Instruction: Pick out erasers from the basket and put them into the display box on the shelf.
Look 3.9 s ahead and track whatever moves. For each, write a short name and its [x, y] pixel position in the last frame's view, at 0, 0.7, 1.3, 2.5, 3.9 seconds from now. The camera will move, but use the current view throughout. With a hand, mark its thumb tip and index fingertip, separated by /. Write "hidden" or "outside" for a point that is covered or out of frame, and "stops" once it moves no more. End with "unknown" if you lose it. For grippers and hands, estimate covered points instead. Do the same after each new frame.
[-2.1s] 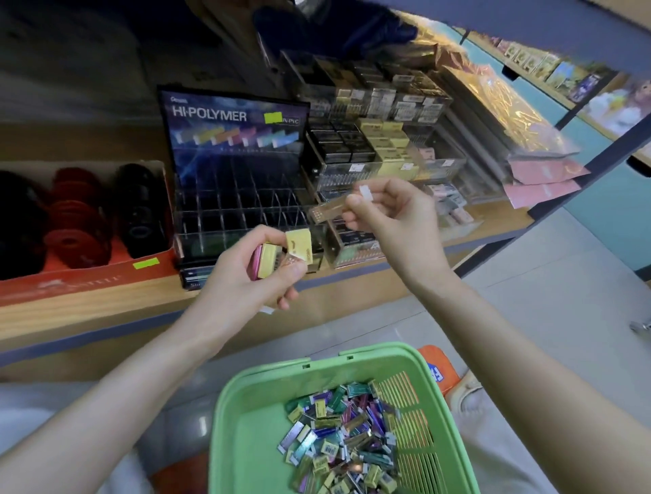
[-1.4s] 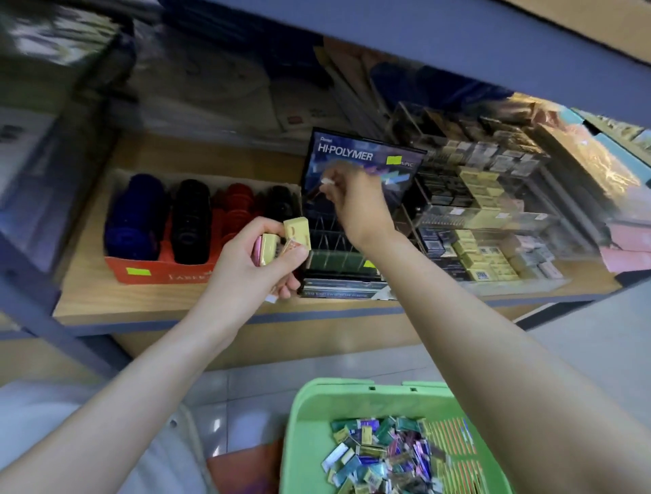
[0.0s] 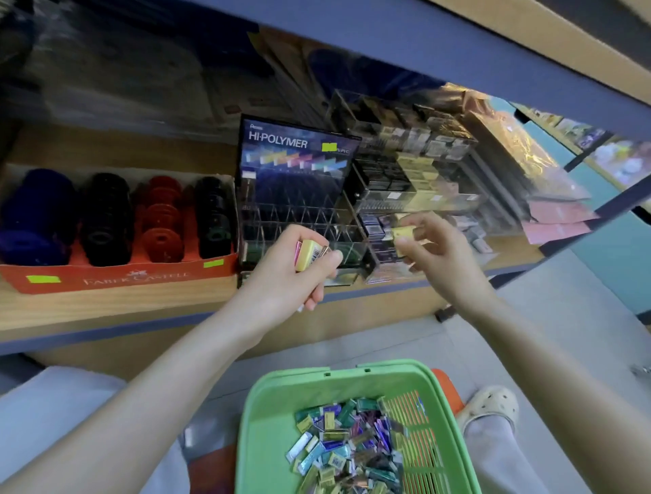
small yellow eraser: [404, 234] [435, 246] [435, 249] hidden hidden
small yellow eraser: [308, 255] [380, 265] [374, 265] [403, 245] hidden
slim bronze eraser: [324, 253] [393, 263] [389, 266] [358, 261] [369, 254]
slim pink eraser: [298, 253] [375, 261] [368, 265] [330, 263] [338, 256]
left hand: [337, 249]/[330, 243] [407, 261]/[397, 256] [394, 273]/[389, 265] [353, 260]/[354, 267] [358, 255]/[367, 258]
right hand: [396, 234]/[398, 226] [427, 243]/[422, 241] [439, 241]/[427, 247] [404, 246]/[402, 242] [376, 253]/[372, 226]

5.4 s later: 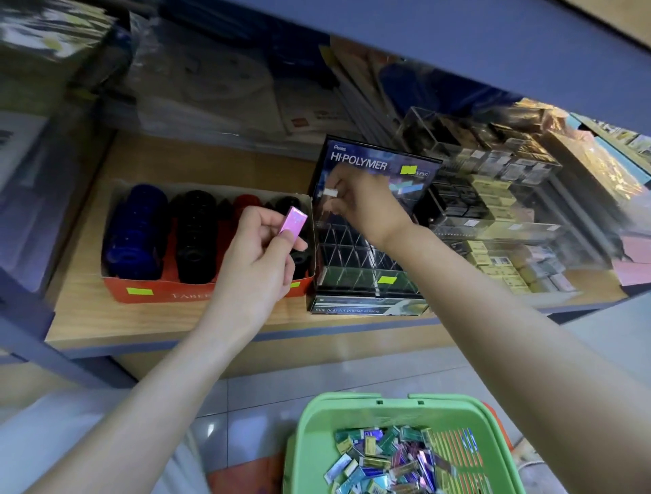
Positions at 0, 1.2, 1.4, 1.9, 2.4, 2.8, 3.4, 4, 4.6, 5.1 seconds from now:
slim pink eraser: [292, 224] [389, 243] [373, 205] [340, 206] [334, 205] stops
bunch of slim teal and brown erasers: hidden hidden hidden hidden hidden hidden hidden hidden [361, 481] outside
left hand: [286, 228]/[292, 228] [348, 290]/[353, 262] [335, 301]/[343, 266] [341, 298]/[342, 268] [344, 312]/[348, 280] [359, 407]/[361, 387] [366, 406]/[361, 392] [376, 453]/[369, 443] [364, 436]/[374, 457] [359, 441]/[366, 463]
right hand: [334, 203]/[330, 194] [395, 230]/[390, 234] [385, 188]/[386, 191] [343, 205]/[344, 192] [383, 224]/[380, 207] [427, 432]/[422, 413] outside/[370, 467] [381, 480]/[380, 457] [381, 478]/[375, 443] [403, 492]/[415, 459]

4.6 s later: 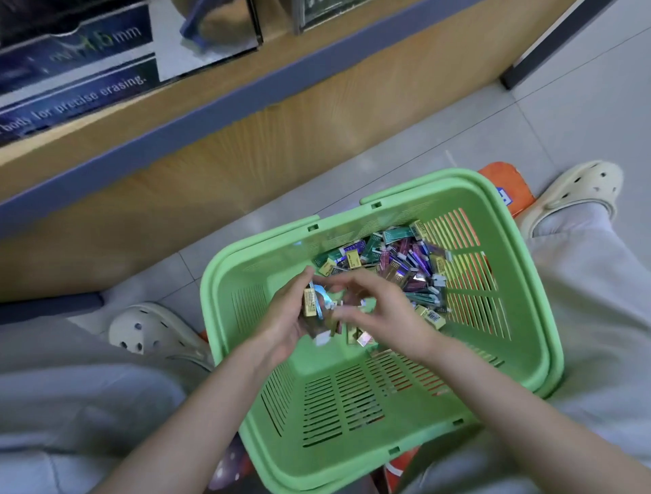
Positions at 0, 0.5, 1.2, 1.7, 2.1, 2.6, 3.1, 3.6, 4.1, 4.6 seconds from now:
slim bronze eraser: hidden hidden hidden hidden [333, 333] outside hidden hidden hidden hidden
slim pink eraser: hidden hidden hidden [329, 255] [300, 254] [188, 237] hidden hidden hidden hidden
slim silver-grey eraser: hidden hidden hidden [366, 261] [332, 276] [234, 280] outside outside outside outside
slim purple eraser: hidden hidden hidden [354, 268] [327, 289] [235, 342] outside outside outside outside
slim pink eraser: hidden hidden hidden hidden hidden [168, 284] outside outside outside outside
bunch of slim teal and brown erasers: [319, 313] [300, 334] [306, 332] [311, 338] [283, 350] [151, 369] outside outside outside outside
left hand: [314, 268]/[333, 285] [312, 273]/[329, 290] [326, 271]/[337, 290] [350, 274]/[350, 277] [324, 292]/[333, 284] [212, 290]/[221, 278] outside outside unknown
right hand: [324, 315]/[321, 275] [396, 289]/[407, 255] [372, 273]/[391, 259] [344, 287]/[348, 266] [328, 303]/[318, 277] [233, 334]/[202, 320] unknown

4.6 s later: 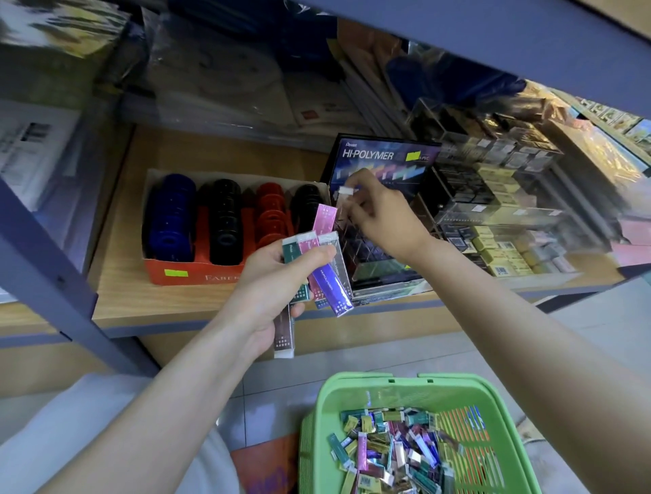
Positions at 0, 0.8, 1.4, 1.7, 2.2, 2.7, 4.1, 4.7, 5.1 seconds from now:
slim pink eraser: [323, 221] [332, 230] [362, 252] [387, 261] [391, 243] [371, 205] [362, 210] stops
slim silver-grey eraser: [339, 261] [344, 268] [363, 293] [371, 304] [363, 275] [348, 264] [380, 264] [474, 215] [436, 216]
slim purple eraser: [332, 287] [340, 295] [357, 319] [360, 327] [355, 302] [341, 290] [365, 285] [410, 280] [414, 272]
slim pink eraser: [310, 250] [318, 256] [341, 275] [352, 279] [337, 258] [322, 247] [343, 266] [383, 266] [389, 261]
bunch of slim teal and brown erasers: [290, 295] [297, 301] [312, 315] [318, 319] [311, 299] [298, 290] [322, 288] [362, 281] [367, 275]
left hand: [331, 249]/[329, 250] [338, 258]/[335, 258] [363, 280]/[357, 280] [372, 291]/[369, 287] [357, 262]/[353, 263] [341, 251]/[339, 254] [362, 246]/[359, 249] [401, 239]/[394, 247] [406, 233]/[396, 241]
right hand: [345, 203]/[344, 191] [383, 239]/[391, 222] [365, 247]/[360, 237] [391, 242]/[386, 251] [400, 250]/[385, 242] [377, 206]/[379, 185] [374, 262]/[379, 263] [477, 207]/[487, 205] [450, 200]/[449, 193]

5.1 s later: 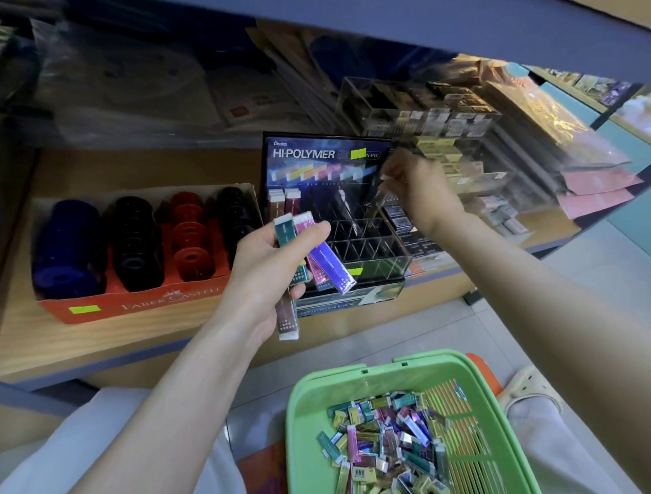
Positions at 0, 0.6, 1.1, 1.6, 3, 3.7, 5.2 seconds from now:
slim purple eraser: [332, 267] [327, 263] [331, 249] [389, 204] [350, 206] stops
slim pink eraser: [313, 258] [307, 256] [314, 252] [303, 248] [295, 244] [359, 246] [293, 209]
slim blue eraser: hidden hidden hidden hidden [304, 271] [346, 262] [263, 239]
bunch of slim teal and brown erasers: [292, 276] [287, 273] [292, 273] [278, 270] [270, 265] [318, 288] [237, 276]
left hand: [327, 225]/[317, 235] [321, 222]/[314, 232] [330, 216]/[324, 228] [311, 211]/[303, 221] [301, 207]/[293, 216] [355, 245]/[357, 246] [275, 228]/[275, 223]
right hand: [387, 180]/[384, 173] [368, 194]/[370, 183] [324, 261]/[326, 261] [382, 203]/[392, 202] [353, 181]/[357, 182] [354, 263]/[348, 266] [299, 209]/[300, 191]

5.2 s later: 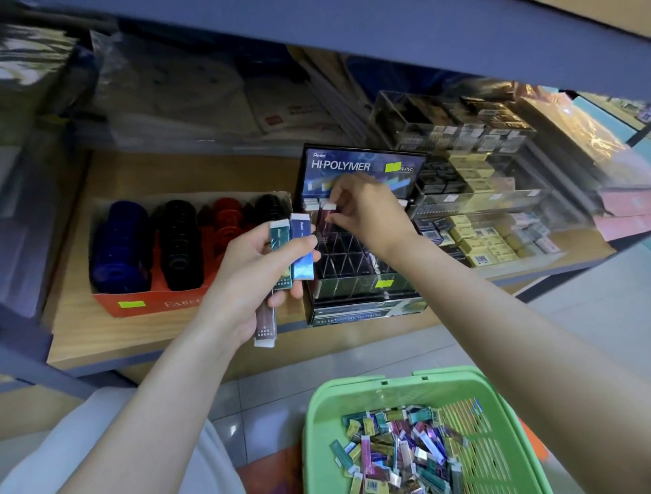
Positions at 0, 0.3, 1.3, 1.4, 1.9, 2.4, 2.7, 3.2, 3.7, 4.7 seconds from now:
slim blue eraser: [302, 247] [320, 255] [382, 203] [372, 200] [342, 214] stops
small yellow eraser: hidden hidden [286, 263] [285, 261] [294, 260] [307, 257] [347, 274] [500, 233] [481, 227] [476, 224]
bunch of slim teal and brown erasers: [276, 281] [287, 286] [280, 290] [275, 288] [280, 281] [292, 290] [327, 301] [370, 289] [405, 285] [405, 283]
left hand: [314, 237]/[313, 232] [331, 245]/[326, 244] [290, 209]/[304, 246] [299, 216]/[301, 242] [304, 238]/[315, 232] [309, 221]/[326, 239] [338, 229]/[358, 255] [378, 262]/[391, 265] [419, 252]/[438, 247] [420, 254]/[436, 251]
right hand: [331, 218]/[334, 201] [336, 188]/[330, 204] [392, 190]/[389, 191] [380, 186]/[384, 183] [346, 208]/[345, 197] [339, 239]/[336, 221] [355, 292]/[357, 267] [505, 246]/[513, 238] [490, 232]/[491, 224] [482, 222]/[481, 222]

